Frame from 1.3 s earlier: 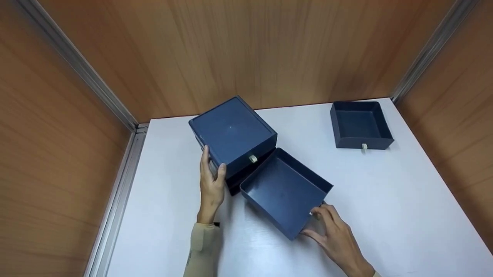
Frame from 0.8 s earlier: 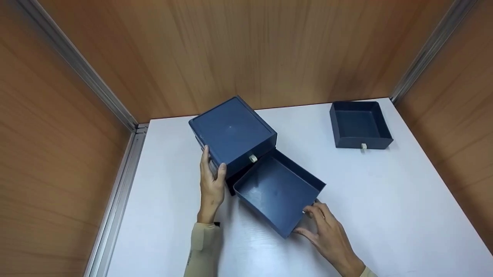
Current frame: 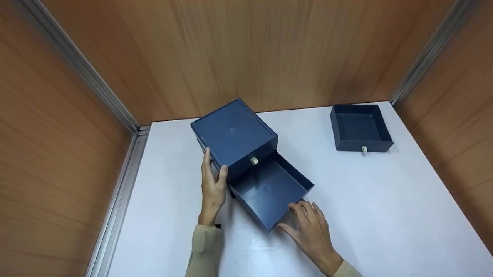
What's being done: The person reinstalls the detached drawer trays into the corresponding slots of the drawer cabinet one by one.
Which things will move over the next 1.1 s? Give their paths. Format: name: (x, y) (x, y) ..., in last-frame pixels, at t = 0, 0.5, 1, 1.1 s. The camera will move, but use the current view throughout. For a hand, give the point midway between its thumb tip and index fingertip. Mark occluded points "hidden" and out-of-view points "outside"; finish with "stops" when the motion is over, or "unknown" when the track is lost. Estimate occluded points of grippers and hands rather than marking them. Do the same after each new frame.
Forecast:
right hand: (281, 217) (273, 214) (267, 209) (267, 208)

